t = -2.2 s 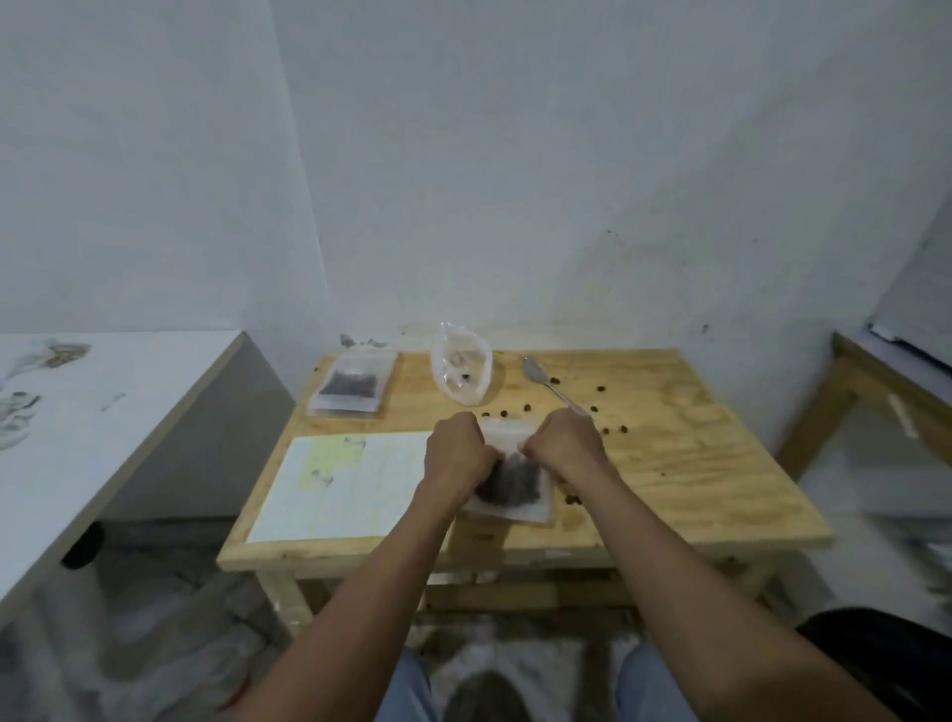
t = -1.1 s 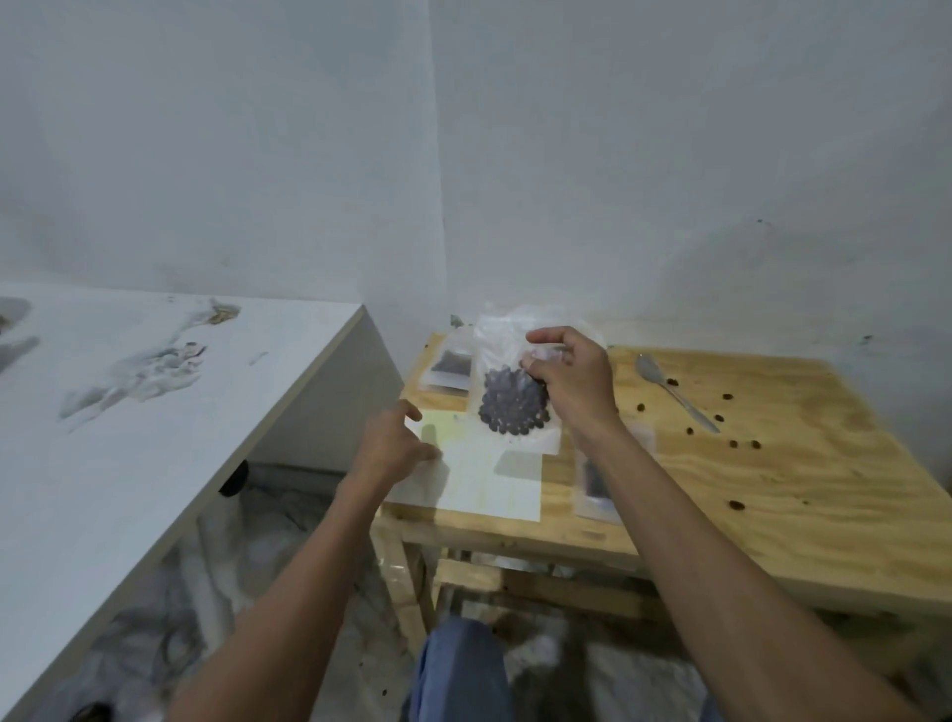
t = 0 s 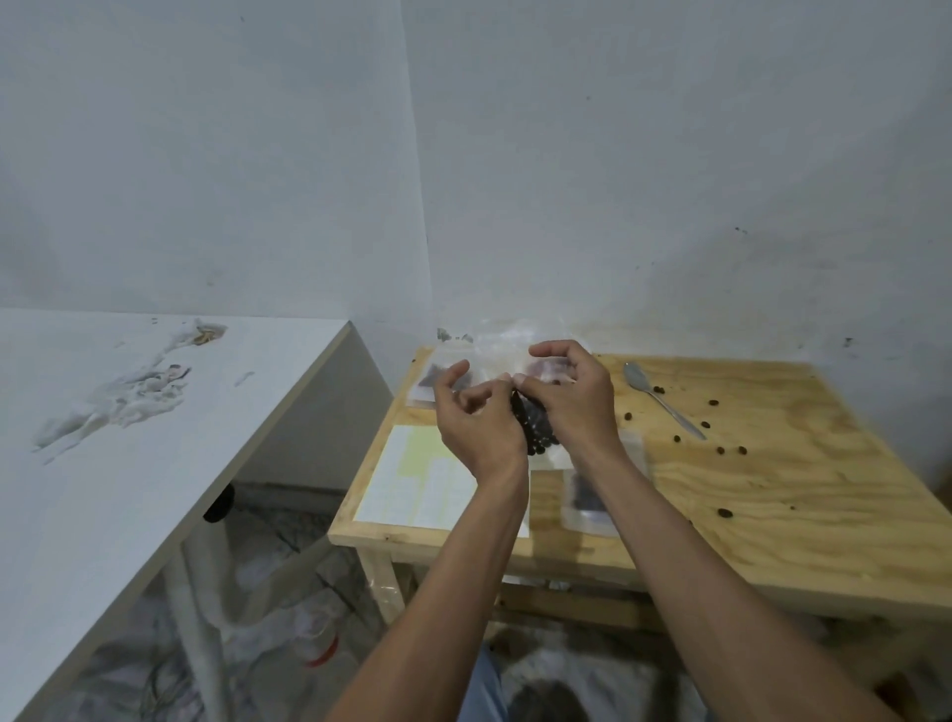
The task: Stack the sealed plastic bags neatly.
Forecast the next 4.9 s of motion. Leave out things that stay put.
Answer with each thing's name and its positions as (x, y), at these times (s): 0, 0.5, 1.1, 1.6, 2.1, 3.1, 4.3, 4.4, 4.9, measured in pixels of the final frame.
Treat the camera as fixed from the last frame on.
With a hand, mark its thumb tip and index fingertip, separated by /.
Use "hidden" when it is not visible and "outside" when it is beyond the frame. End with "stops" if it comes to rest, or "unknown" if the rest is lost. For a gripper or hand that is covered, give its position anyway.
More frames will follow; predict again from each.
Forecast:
sealed pouch of dark beans: (527, 408) (536, 409) (511, 413) (442, 361) stops
sealed pouch of dark beans: (588, 493) (588, 493) (588, 493) (588, 493) (588, 493) (613, 469) (534, 402) (536, 404) (561, 399)
small white sticker label: (506, 383) (524, 376) (501, 390) (439, 344) hidden hidden hidden hidden hidden
small white sticker label: (451, 443) (451, 443) (451, 443) (451, 443) (451, 443) (451, 443) hidden hidden (543, 383)
left hand: (503, 378)/(470, 366) (519, 376)/(520, 351) (481, 393)/(488, 357) (425, 358)/(426, 349) (430, 352)/(428, 350) (595, 472)/(586, 442) (440, 414)/(426, 396) (445, 396)/(424, 382) (536, 376)/(502, 361)
right hand: (517, 373)/(533, 354) (531, 370)/(538, 347) (515, 392)/(515, 360) (451, 372)/(464, 341) (460, 359)/(465, 346) (635, 471)/(636, 458) (549, 400)/(541, 361) (552, 403)/(544, 364) (550, 378)/(562, 354)

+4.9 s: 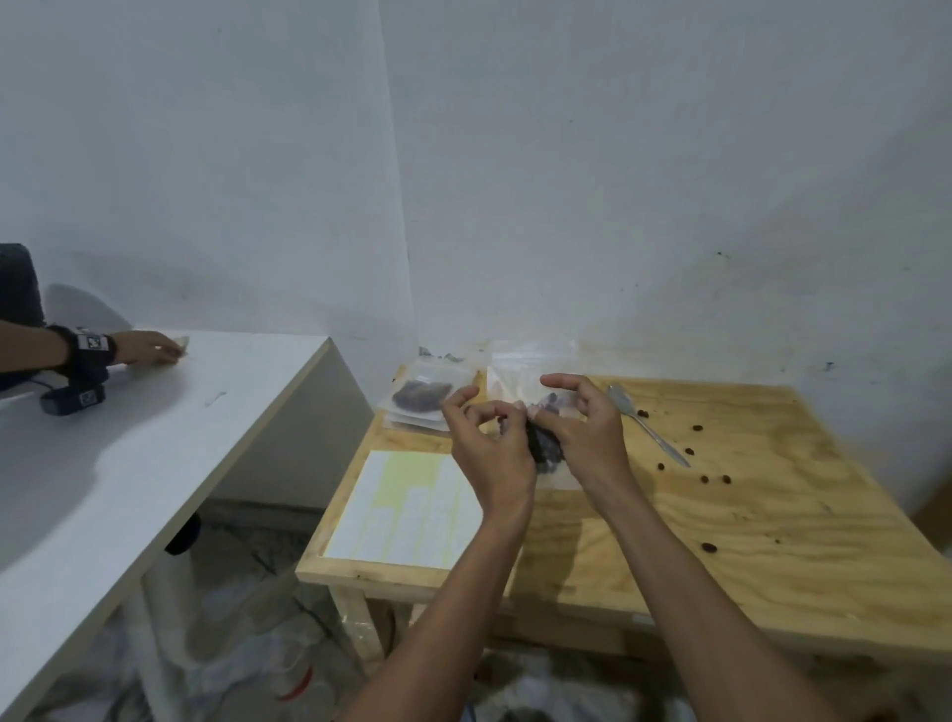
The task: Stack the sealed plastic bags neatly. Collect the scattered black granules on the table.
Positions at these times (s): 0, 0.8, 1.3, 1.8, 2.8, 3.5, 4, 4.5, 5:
sealed pouch of dark beans: (541, 429) (508, 424) (426, 375) (426, 394) (424, 386) stops
small white sticker label: (524, 412) (507, 405) (423, 358) (421, 379) hidden hidden hidden hidden hidden
left hand: (516, 405)/(481, 389) (498, 397)/(484, 372) (409, 365)/(416, 358) (405, 383)/(415, 383) (593, 485)/(569, 447) (619, 525)/(580, 482) (618, 526)/(579, 486) stops
right hand: (531, 407)/(543, 382) (523, 416)/(518, 393) (431, 377)/(437, 358) (423, 382)/(429, 375) (633, 506)/(632, 501) (674, 552)/(657, 545) (699, 505)/(683, 493) (736, 494)/(735, 514) (706, 545)/(710, 553)

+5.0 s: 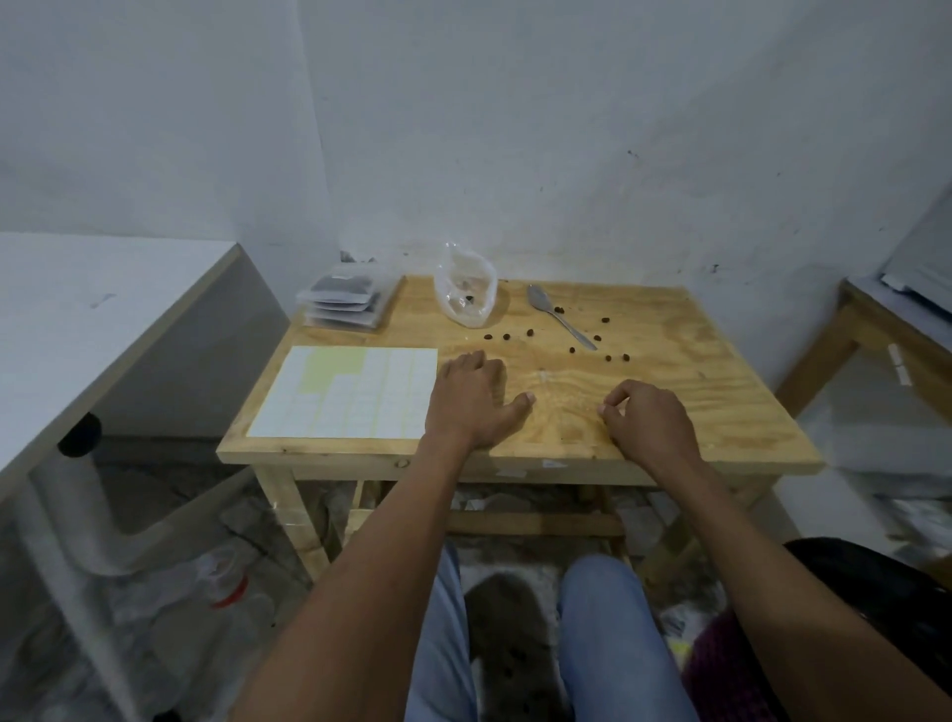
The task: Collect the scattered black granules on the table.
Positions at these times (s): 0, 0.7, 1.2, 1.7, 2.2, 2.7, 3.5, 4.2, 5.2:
scattered black granules: (573, 350) (573, 350) (573, 350) (573, 350) (573, 350) (573, 350) (573, 350) (544, 308) (602, 351)
left hand: (529, 393)/(498, 371) (520, 381)/(482, 352) stops
right hand: (604, 405)/(608, 411) (504, 324)/(509, 338) (490, 329)/(495, 338) (536, 297)/(527, 315) (502, 329)/(509, 336) (550, 297)/(545, 319) (510, 317)/(525, 314) (546, 295)/(540, 293) (572, 350)/(572, 350)

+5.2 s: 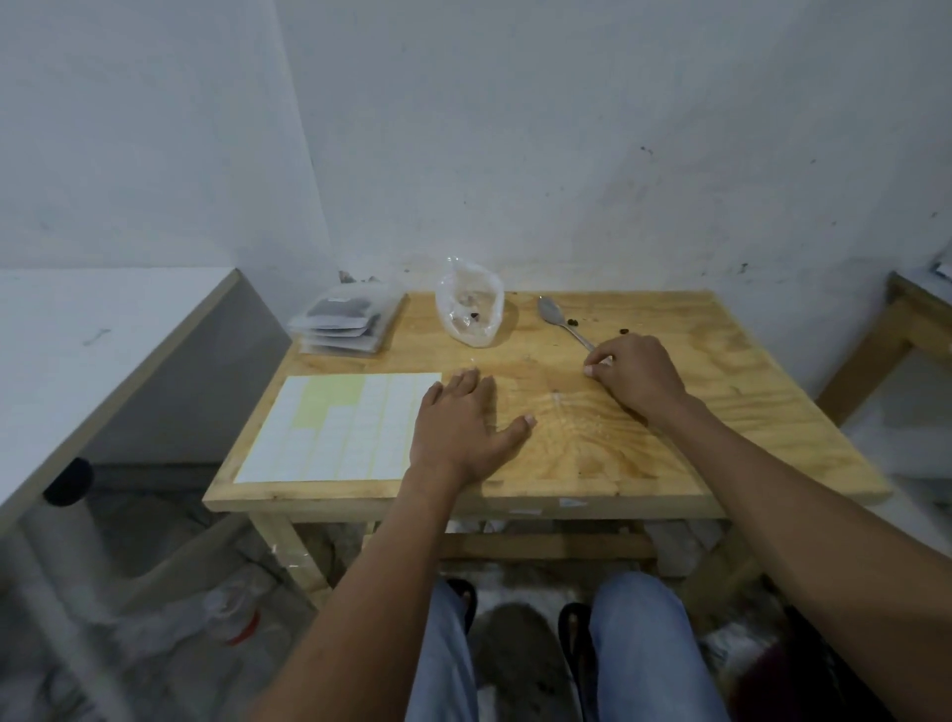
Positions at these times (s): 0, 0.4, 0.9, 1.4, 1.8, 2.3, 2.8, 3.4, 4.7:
scattered black granules: (622, 369) (669, 358) (686, 377) (688, 366) (667, 374) (666, 366) (644, 355) (656, 349) (643, 329)
left hand: (529, 413)/(489, 373) (530, 412)/(488, 398) (580, 398)/(527, 348) (588, 401)/(538, 352) stops
right hand: (589, 368)/(589, 367) (664, 344)/(653, 339) (641, 371)/(646, 373) (684, 353)/(676, 349) (622, 372)/(633, 371) (659, 343)/(645, 348) (609, 348)/(611, 348) (657, 330)/(635, 333) (644, 318)/(637, 312)

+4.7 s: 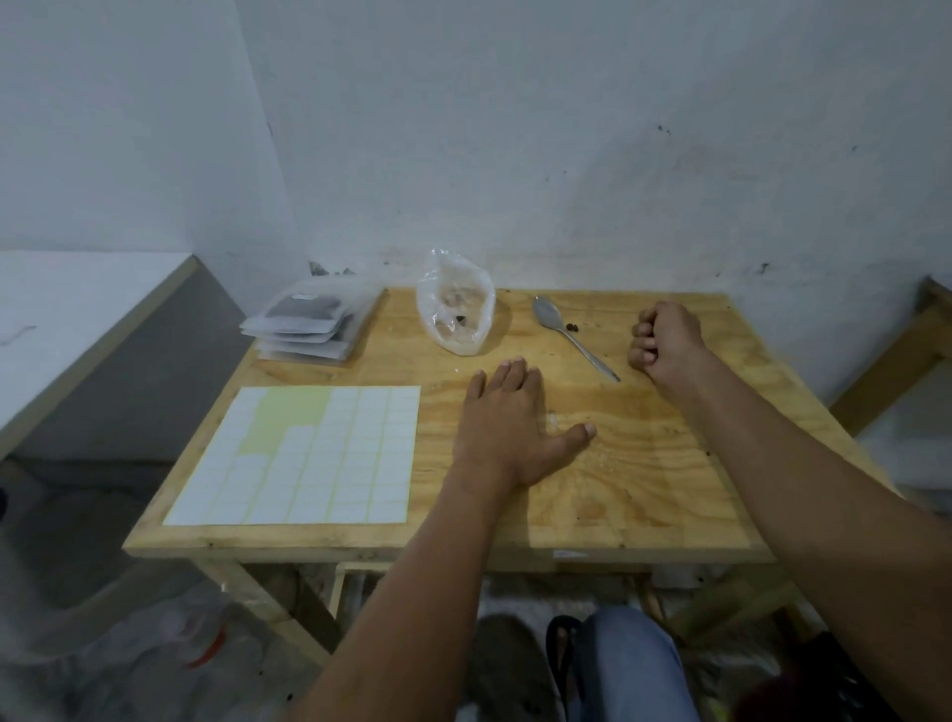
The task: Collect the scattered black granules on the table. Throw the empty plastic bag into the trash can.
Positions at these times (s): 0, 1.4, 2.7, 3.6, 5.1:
open clear plastic bag: (455, 304) (455, 304) (455, 304) (544, 305) outside
scattered black granules: (654, 341) (636, 322) (621, 339) (633, 350) hidden
left hand: (590, 422)/(532, 359) (589, 420)/(532, 359) (558, 383)/(517, 343) (514, 323)/(514, 290) outside
right hand: (654, 326)/(647, 319) (631, 300)/(621, 303) (612, 326)/(612, 321) (612, 314)/(621, 331) outside

